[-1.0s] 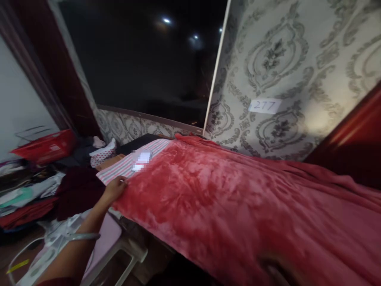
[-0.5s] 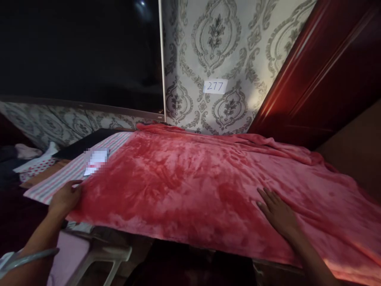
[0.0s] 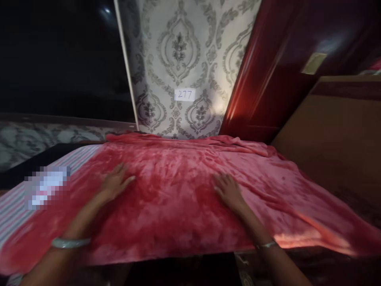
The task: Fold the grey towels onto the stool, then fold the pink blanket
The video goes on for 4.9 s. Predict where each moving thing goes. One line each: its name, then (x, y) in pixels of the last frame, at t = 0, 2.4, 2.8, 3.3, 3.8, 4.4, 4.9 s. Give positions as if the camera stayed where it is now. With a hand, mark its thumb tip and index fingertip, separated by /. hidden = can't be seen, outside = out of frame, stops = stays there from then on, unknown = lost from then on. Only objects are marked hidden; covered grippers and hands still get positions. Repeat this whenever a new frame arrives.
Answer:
pink fleece blanket: (190, 195) (191, 189) (185, 193) (181, 189) (180, 186) (184, 178) (185, 178)
right hand: (215, 188)/(215, 177) (207, 162)/(206, 162) (202, 167)/(201, 167) (205, 160)/(205, 162) (202, 162)/(204, 166) unknown

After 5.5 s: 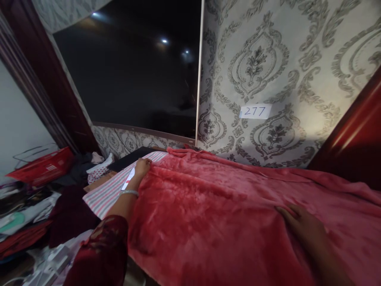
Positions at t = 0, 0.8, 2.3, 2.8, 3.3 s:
pink fleece blanket: (244, 218) (251, 229) (299, 248) (281, 230) (276, 243)
left hand: (149, 162)/(152, 163) (157, 168)/(161, 167) (119, 109)/(115, 109) (153, 111)/(150, 113) (171, 172)/(167, 175)
right hand: (277, 206)/(281, 211) (289, 213)/(288, 216) unknown

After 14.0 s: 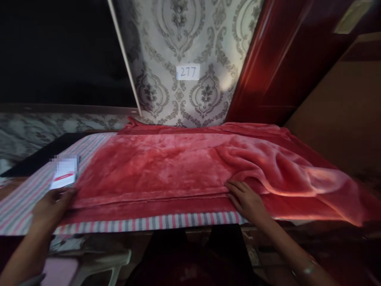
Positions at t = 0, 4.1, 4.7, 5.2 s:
pink fleece blanket: (205, 171) (183, 164) stops
left hand: (79, 189)/(71, 194) (108, 145)/(105, 147) (103, 146)/(100, 147) (97, 160)/(94, 156)
right hand: (231, 192)/(224, 185) (196, 146)/(198, 148) (190, 144)/(189, 139) unknown

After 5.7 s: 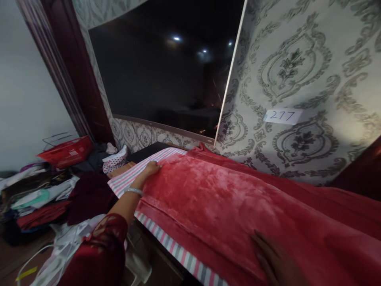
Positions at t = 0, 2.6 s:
left hand: (162, 166)/(160, 169) (153, 182)/(149, 183)

